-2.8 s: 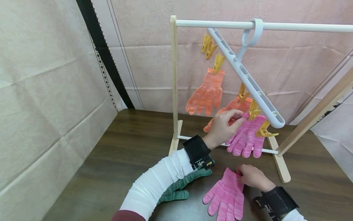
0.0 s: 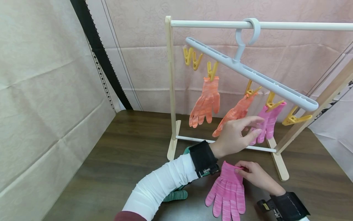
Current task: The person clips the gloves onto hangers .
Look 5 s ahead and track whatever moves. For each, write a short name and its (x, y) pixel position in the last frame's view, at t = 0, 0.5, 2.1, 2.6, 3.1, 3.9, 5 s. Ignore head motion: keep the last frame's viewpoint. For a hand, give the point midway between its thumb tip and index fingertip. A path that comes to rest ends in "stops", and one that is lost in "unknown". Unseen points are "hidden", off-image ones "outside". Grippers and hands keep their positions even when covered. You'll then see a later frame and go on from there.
pink knit glove: (228, 189) (228, 189) hidden hidden (228, 190) (230, 187) (243, 162)
left hand: (261, 126) (274, 129) (301, 120) (307, 124) (303, 126) (281, 128) (272, 130)

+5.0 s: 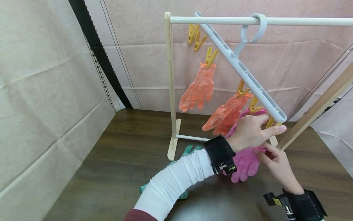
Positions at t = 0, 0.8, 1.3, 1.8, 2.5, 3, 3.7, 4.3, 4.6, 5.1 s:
pink knit glove: (244, 161) (261, 157) (261, 157) (262, 155) (262, 157) (263, 158) (265, 148) (263, 146) stops
left hand: (275, 129) (278, 129) (278, 129) (276, 130) (277, 130) (274, 134) (265, 131) (246, 136) (236, 139) (222, 146)
right hand: (255, 150) (271, 141) (270, 140) (272, 136) (273, 134) (272, 137) (272, 140) (270, 143) (271, 144) (270, 146)

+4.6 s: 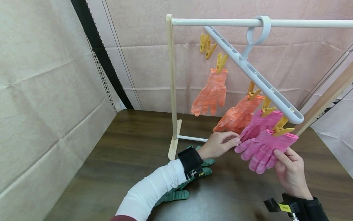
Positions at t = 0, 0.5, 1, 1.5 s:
left hand: (239, 140) (225, 147) (214, 154) (204, 160)

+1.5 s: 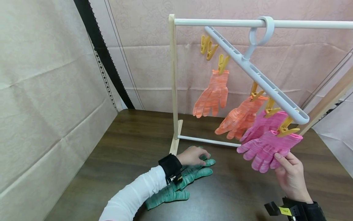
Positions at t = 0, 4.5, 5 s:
green knit glove: (170, 192) (190, 187) (200, 192)
green knit glove: (190, 168) (197, 153) (194, 156)
left hand: (207, 161) (180, 180) (189, 185)

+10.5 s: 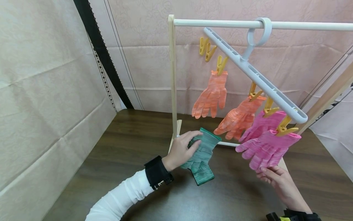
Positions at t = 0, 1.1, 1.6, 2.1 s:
green knit glove: (201, 149) (197, 148) (195, 150) (194, 150)
left hand: (201, 138) (193, 134) (192, 134) (190, 135)
right hand: (261, 168) (232, 173) (218, 175) (214, 168)

